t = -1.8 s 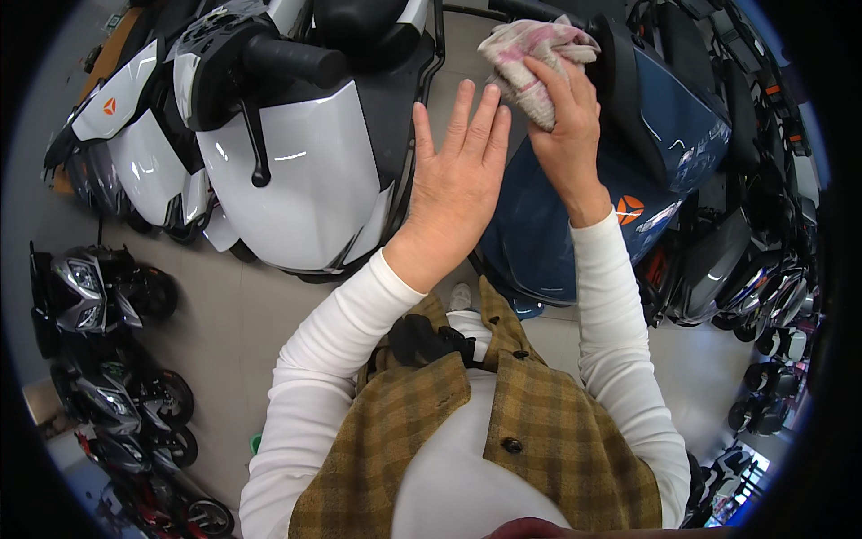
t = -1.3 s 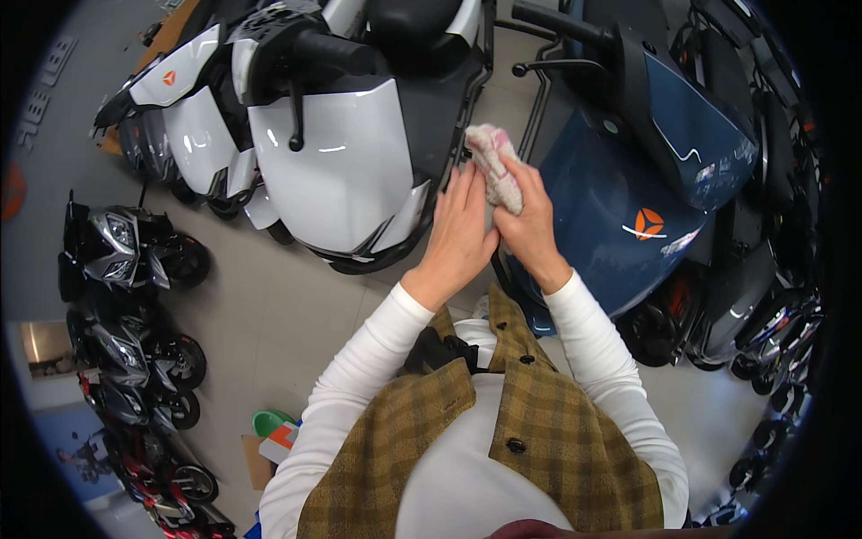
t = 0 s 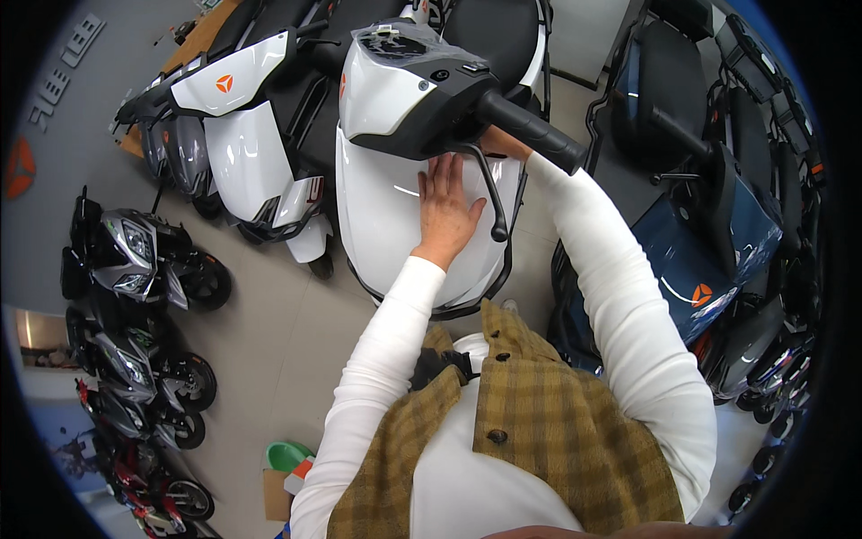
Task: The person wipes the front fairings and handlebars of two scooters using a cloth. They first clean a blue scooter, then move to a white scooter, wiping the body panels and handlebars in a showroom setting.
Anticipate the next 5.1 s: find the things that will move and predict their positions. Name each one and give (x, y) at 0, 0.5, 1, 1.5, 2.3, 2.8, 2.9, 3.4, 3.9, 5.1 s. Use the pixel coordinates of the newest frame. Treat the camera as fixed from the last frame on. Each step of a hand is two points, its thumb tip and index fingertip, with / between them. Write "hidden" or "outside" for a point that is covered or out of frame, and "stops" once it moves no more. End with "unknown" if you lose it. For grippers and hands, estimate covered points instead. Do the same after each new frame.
pink and beige cloth: hidden hidden hidden (415, 160) (387, 274) (480, 188) (515, 167) (501, 239) (504, 237) hidden
left hand: (477, 202)/(455, 156) (471, 205)/(454, 157) (473, 207)/(456, 157) (434, 261)/(412, 230) (424, 317)/(414, 305) (447, 264)/(434, 236) (445, 257)/(429, 226) (457, 288)/(442, 248) (439, 279)/(432, 239) (416, 281)/(410, 255)
right hand: (470, 134)/(469, 121) (469, 145)/(470, 122) (503, 126)/(500, 103) (439, 186)/(406, 156) (404, 310)/(394, 298) (486, 230)/(469, 202) (504, 201)/(511, 161) (480, 261)/(505, 234) (486, 246)/(502, 223) (483, 128)/(483, 113)

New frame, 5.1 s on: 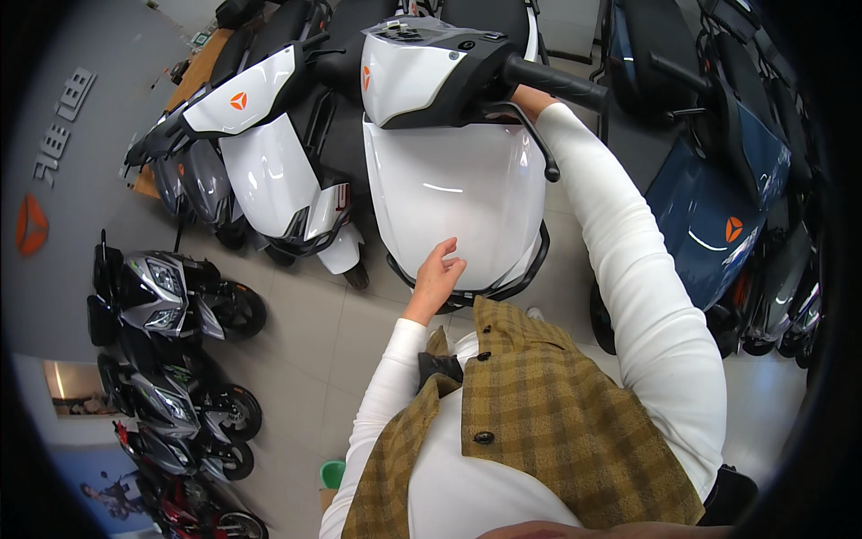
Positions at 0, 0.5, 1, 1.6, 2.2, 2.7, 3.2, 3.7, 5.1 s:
pink and beige cloth: hidden (524, 120) (496, 281) (535, 226) (540, 230) (490, 304) (528, 269) (559, 258) (495, 301)
left hand: (463, 261)/(453, 239) (457, 266)/(445, 244) (492, 271)/(485, 249) (478, 281)/(466, 260) (501, 321)/(489, 306) (479, 337)/(470, 323) (502, 330)/(499, 318) (498, 329)/(490, 315) (464, 331)/(467, 317)
right hand: (501, 104)/(497, 91) (522, 147)/(522, 112) (503, 260)/(488, 258) (524, 232)/(535, 215) (537, 237)/(539, 221) (491, 301)/(493, 287) (534, 275)/(531, 257) (555, 266)/(564, 248) (504, 308)/(495, 286)

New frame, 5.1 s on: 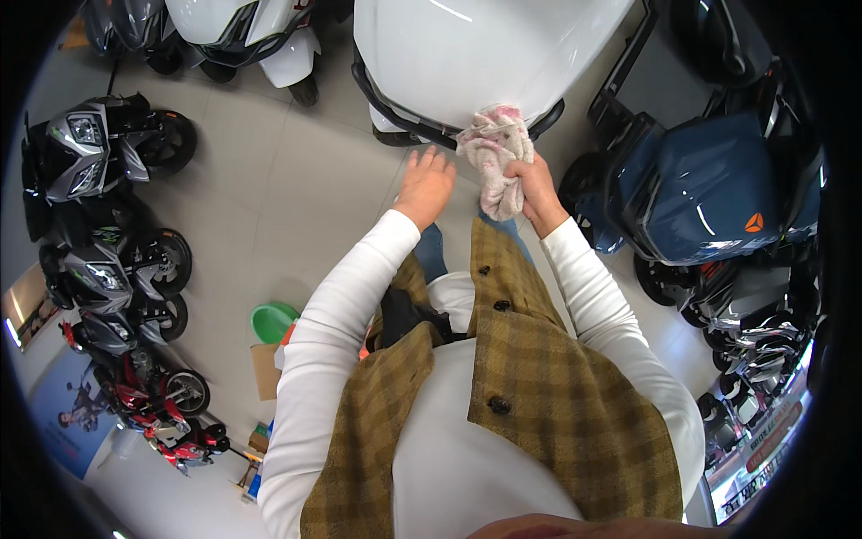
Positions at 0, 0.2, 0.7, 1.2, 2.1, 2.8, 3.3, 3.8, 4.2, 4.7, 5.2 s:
pink and beige cloth: (496, 158) (495, 145) outside (442, 84) outside outside outside outside outside outside hidden
left hand: (442, 181)/(449, 165) (452, 166)/(459, 138) (464, 174)/(461, 141) (466, 187)/(452, 154) (432, 173)/(426, 140) (430, 91)/(426, 63) (384, 14)/outside outside outside outside unknown
right hand: (506, 171)/(498, 138) (506, 158)/(490, 125) (572, 21)/outside (462, 108)/(434, 93) (554, 35)/outside outside outside outside outside outside unknown

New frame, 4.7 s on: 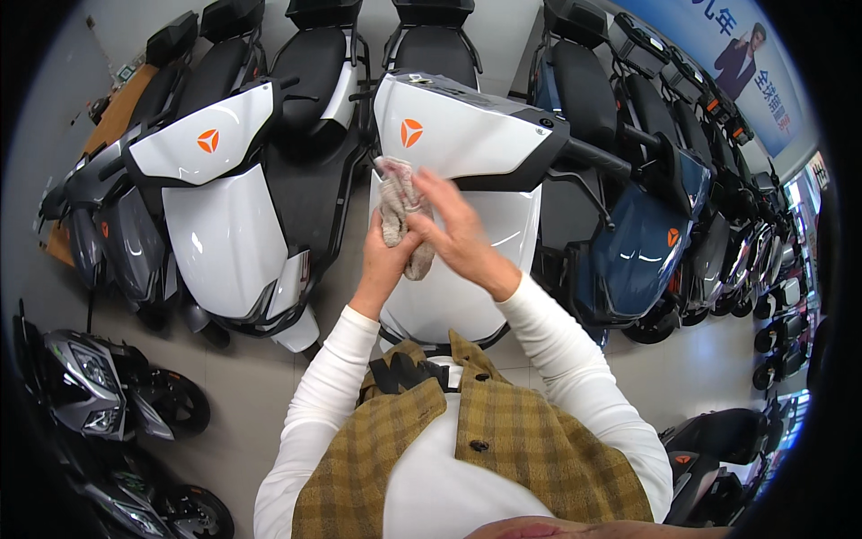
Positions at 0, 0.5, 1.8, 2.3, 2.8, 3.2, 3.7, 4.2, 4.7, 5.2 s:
pink and beige cloth: (401, 213) (508, 145) (520, 128) (384, 151) (439, 155) (473, 190) (418, 215) (372, 170) (366, 242) (373, 206)
left hand: (421, 231)/(400, 199) (492, 174)/(484, 128) (510, 163)/(505, 122) (400, 167)/(372, 156) (447, 184)/(424, 157) (467, 213)/(461, 186) (417, 235)/(405, 211) (375, 174)/(359, 170) (371, 247)/(357, 249) (384, 217)/(362, 211)
right hand: (410, 219)/(413, 174) (520, 128)/(521, 107) (526, 133)/(533, 116) (525, 131)/(519, 119) (525, 130)/(523, 114) (523, 129)/(522, 112) (441, 244)/(431, 218) (436, 230)/(422, 208) stops

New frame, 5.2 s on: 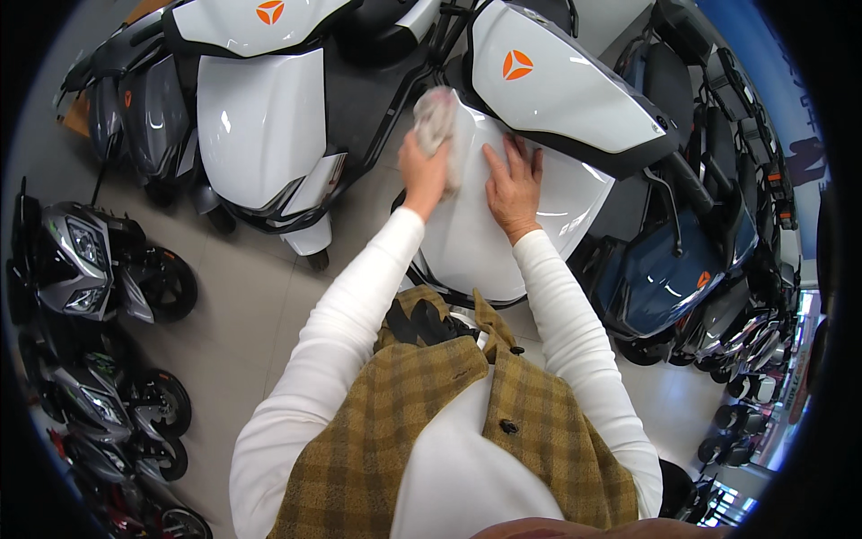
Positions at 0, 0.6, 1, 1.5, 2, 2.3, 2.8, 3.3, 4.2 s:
pink and beige cloth: (436, 128) (399, 218) (451, 123) (438, 170) (411, 262) (473, 156) (425, 258) (465, 170) (441, 277)
left hand: (446, 143)/(422, 129) (405, 204)/(398, 201) (463, 147)/(438, 126) (452, 194)/(420, 177) (412, 257)/(399, 254) (473, 185)/(449, 156) (433, 271)/(413, 249) (475, 207)/(472, 186) (429, 303)/(428, 306)
right hand: (495, 176)/(487, 147) (494, 178)/(486, 148) (499, 174)/(495, 146) (499, 172)/(492, 145) (495, 168)/(486, 145) (491, 174)/(488, 150) (447, 248)/(438, 227) (466, 224)/(471, 192) (438, 302)/(435, 295)

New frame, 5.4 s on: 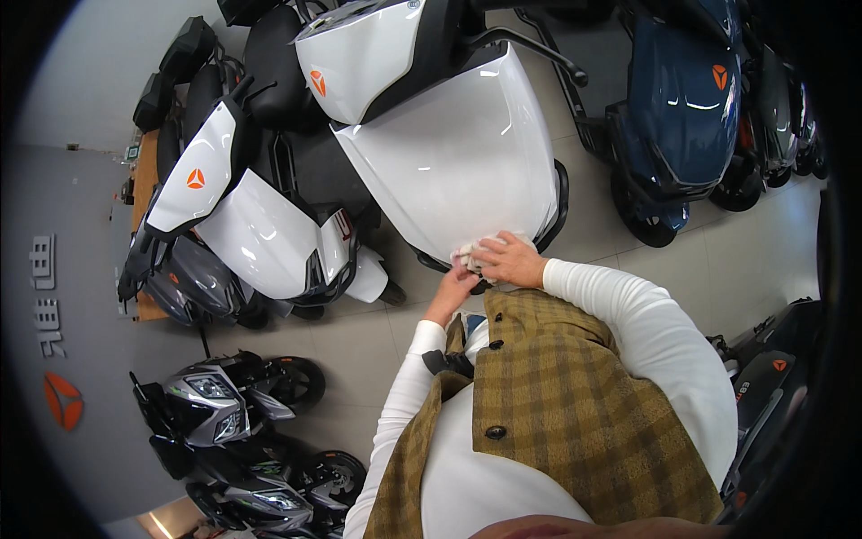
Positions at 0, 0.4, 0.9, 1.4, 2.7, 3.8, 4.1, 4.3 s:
pink and beige cloth: (475, 253) (417, 137) hidden hidden (550, 196) (529, 244) (557, 179) (553, 187)
left hand: (477, 276)/(477, 271) (449, 182)/(413, 142) (461, 182)/(413, 124) (475, 174)/(442, 113) (476, 172)/(441, 111) (481, 223)/(468, 181) (510, 241)/(504, 207) (510, 239)/(503, 210)
right hand: (491, 272)/(485, 269) (437, 145)/(419, 123) (480, 54)/(489, 43) (445, 47)/(444, 38) (555, 177)/(553, 172) (539, 226)/(536, 223) (562, 166)/(561, 158) (550, 177)/(546, 169)

